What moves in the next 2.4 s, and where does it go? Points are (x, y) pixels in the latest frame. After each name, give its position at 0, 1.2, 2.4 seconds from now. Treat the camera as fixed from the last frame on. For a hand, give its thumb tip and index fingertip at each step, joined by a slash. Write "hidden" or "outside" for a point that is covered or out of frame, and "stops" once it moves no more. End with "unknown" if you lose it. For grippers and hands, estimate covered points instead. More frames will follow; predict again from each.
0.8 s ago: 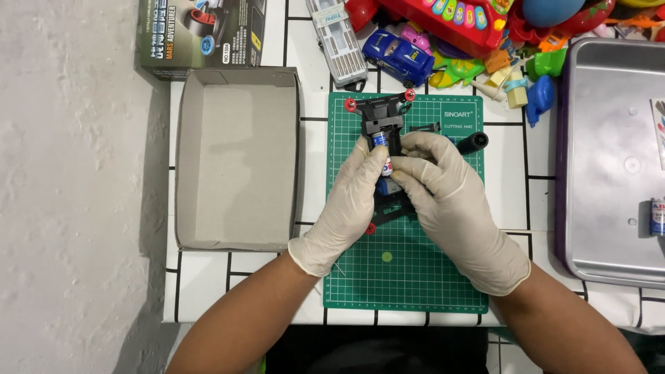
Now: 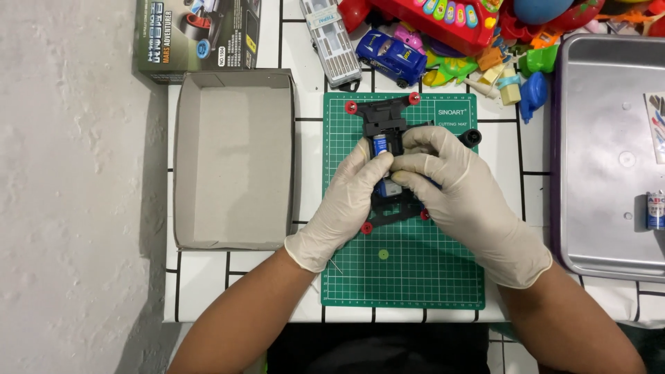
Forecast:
black toy car chassis with red rollers: (390, 162) (407, 180) (404, 173)
blue and white AA battery: (382, 156) (399, 174) (395, 165)
blue and white AA battery: (655, 210) (650, 204) (414, 164)
left hand: (389, 153)/(398, 131) (405, 173)/(426, 164) (403, 161)/(417, 135)
right hand: (396, 171)/(394, 160) (652, 209)/(655, 201) (405, 168)/(415, 139)

